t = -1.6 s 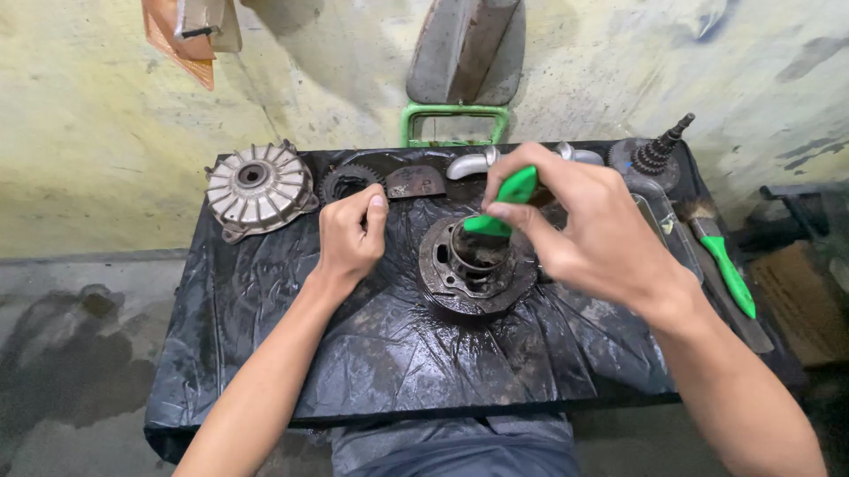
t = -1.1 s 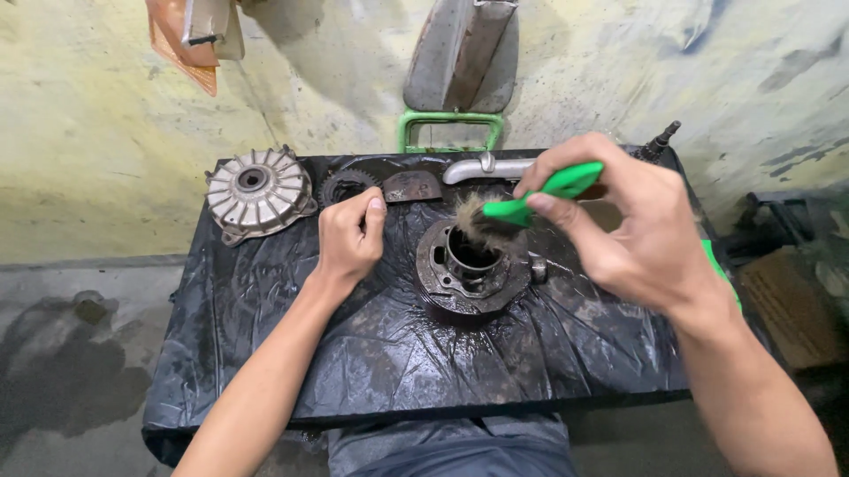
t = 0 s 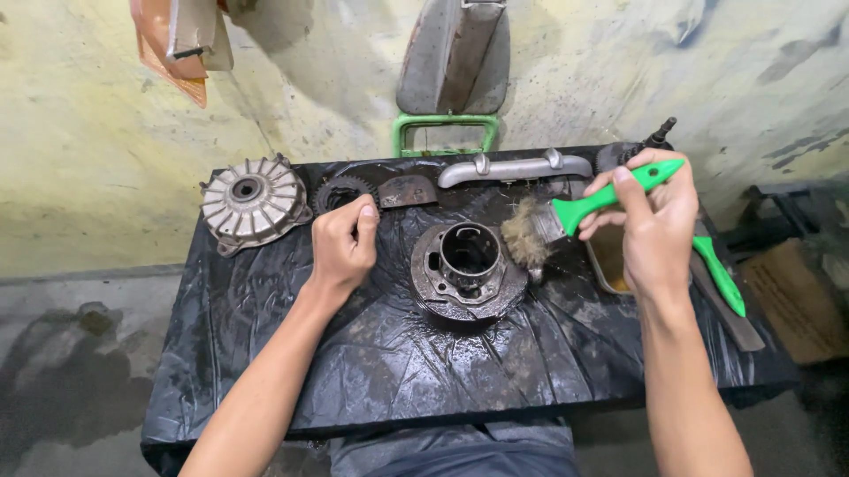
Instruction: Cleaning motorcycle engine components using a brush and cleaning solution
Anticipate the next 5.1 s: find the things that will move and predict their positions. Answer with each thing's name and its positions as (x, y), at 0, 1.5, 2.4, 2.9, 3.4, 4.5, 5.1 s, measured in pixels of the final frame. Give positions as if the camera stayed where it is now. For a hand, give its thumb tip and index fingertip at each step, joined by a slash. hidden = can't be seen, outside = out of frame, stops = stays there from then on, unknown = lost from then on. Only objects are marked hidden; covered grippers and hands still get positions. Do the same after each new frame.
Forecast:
green-handled paintbrush: (581, 209) (568, 313) (573, 238) (575, 241) (552, 212) (571, 298) (475, 332)
right hand: (618, 170)/(638, 165) (618, 302)/(643, 306) (618, 227)/(635, 225) (622, 232)/(636, 234) (578, 203)/(607, 195) (600, 314)/(623, 329) (495, 351)/(509, 357)

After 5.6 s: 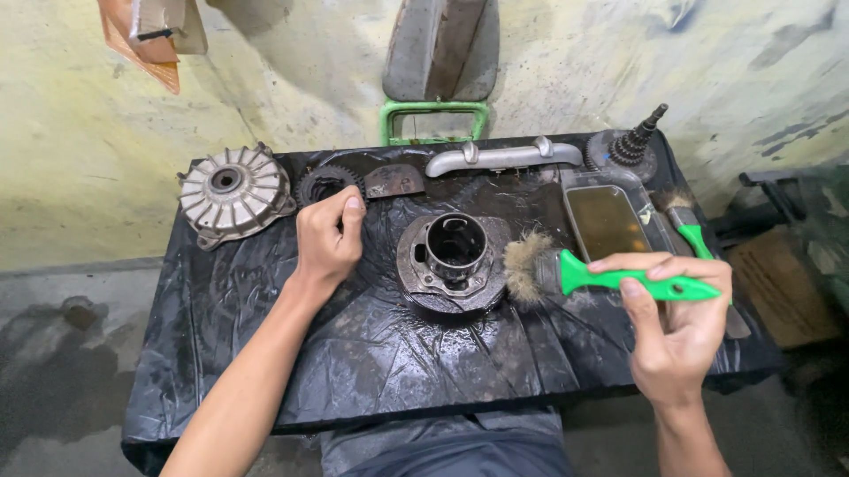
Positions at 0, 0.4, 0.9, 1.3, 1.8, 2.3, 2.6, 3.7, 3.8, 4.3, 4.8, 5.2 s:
green-handled paintbrush: (588, 274) (551, 310) (558, 300) (515, 228) (564, 220) (429, 186) (414, 217) (506, 304) (503, 301) (549, 300) (566, 300) (573, 269)
left hand: (352, 199)/(352, 226) (356, 198)/(354, 227) (357, 199)/(356, 226) (357, 196)/(356, 225) (357, 197)/(353, 225) (356, 197)/(355, 222) (349, 194)/(346, 220) (350, 194)/(370, 204) (353, 194)/(371, 208) (356, 197)/(373, 214) stops
right hand: (628, 280)/(660, 277) (592, 353)/(572, 364) (612, 336)/(584, 364) (554, 264)/(551, 274) (608, 216)/(620, 208) (440, 167)/(437, 159) (426, 212)/(423, 201) (535, 302)/(531, 297) (534, 301)/(531, 292) (579, 288)/(595, 275) (617, 277)/(640, 279) (624, 243)/(645, 245)

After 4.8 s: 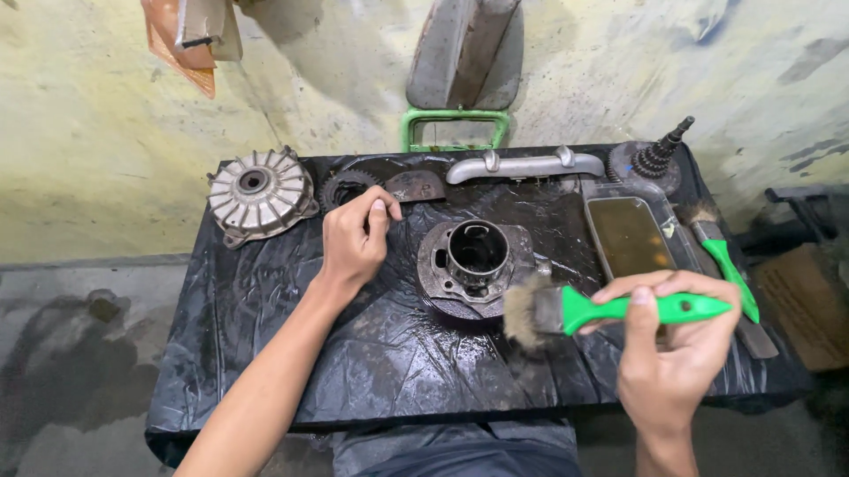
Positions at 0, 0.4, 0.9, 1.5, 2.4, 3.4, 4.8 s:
green-handled paintbrush: (590, 310) (596, 279) (603, 233) (591, 246) (596, 266) (610, 283) (592, 295)
right hand: (643, 288)/(668, 291) (650, 255)/(672, 258) (660, 220)/(676, 223) (648, 234)/(666, 231) (645, 251)/(671, 243) (661, 266)/(689, 272) (646, 254)/(659, 251)

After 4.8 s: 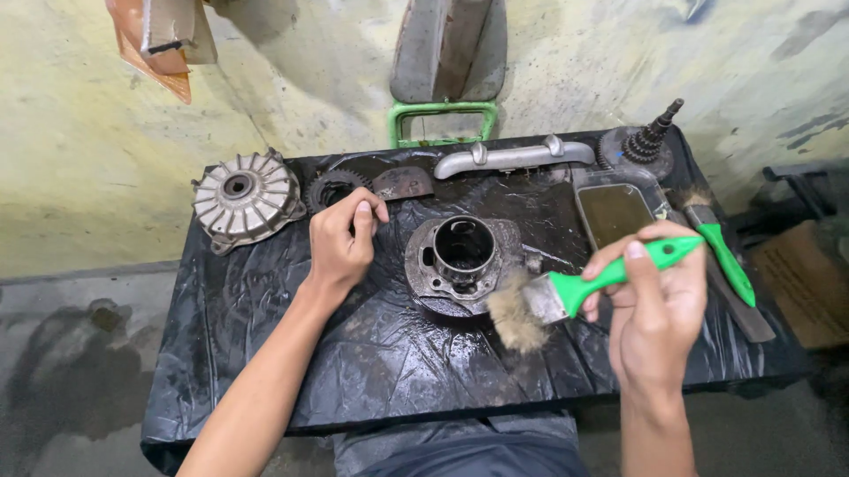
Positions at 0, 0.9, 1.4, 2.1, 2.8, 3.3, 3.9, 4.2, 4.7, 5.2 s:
green-handled paintbrush: (581, 288) (536, 206) (524, 176) (526, 169) (576, 221) (581, 228) (547, 255) (554, 256) (555, 264) (589, 237)
right hand: (634, 244)/(647, 240) (537, 143)/(523, 140) (518, 113)/(507, 115) (533, 114)/(529, 108) (609, 162)/(615, 152) (620, 168)/(638, 173) (569, 196)/(582, 184) (597, 202)/(610, 195) (588, 209)/(605, 215) (640, 188)/(650, 181)

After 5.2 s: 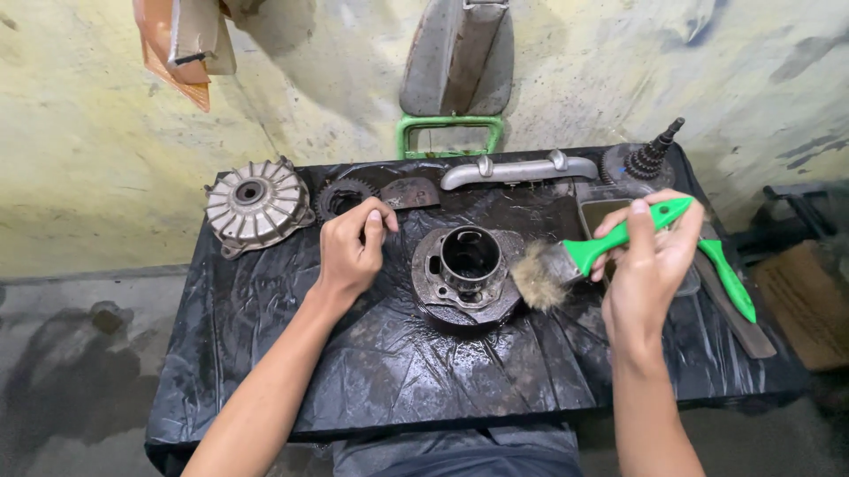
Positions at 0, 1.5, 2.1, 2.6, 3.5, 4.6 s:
green-handled paintbrush: (593, 249) (541, 191) (411, 205) (405, 233) (420, 282) (485, 358)
left hand: (377, 210)/(395, 229) (381, 209)/(399, 230) (362, 201)/(382, 218) (364, 206)/(381, 221) stops
right hand: (643, 203)/(653, 197) (548, 141)/(546, 139) (393, 208)/(396, 188) (398, 239)/(406, 218) (431, 284)/(427, 275) (509, 383)/(495, 346)

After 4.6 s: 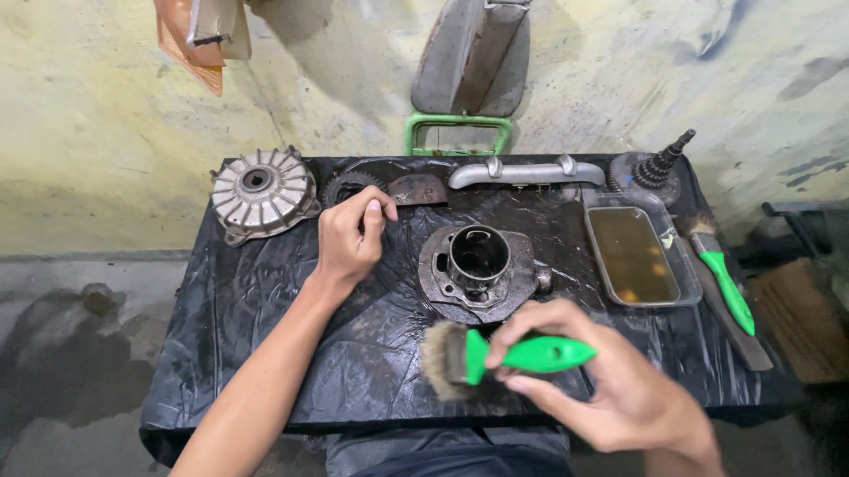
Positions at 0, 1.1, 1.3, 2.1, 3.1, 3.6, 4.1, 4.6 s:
green-handled paintbrush: (492, 356) (599, 314) (611, 319) (606, 273) (595, 282) (573, 302) (584, 278) (600, 224)
right hand: (514, 383)/(503, 345) (632, 313)/(645, 310) (647, 313)/(660, 312) (640, 241)/(648, 241) (634, 247)/(662, 256) (602, 262)/(627, 264) (614, 235)/(636, 234) (628, 185)/(639, 174)

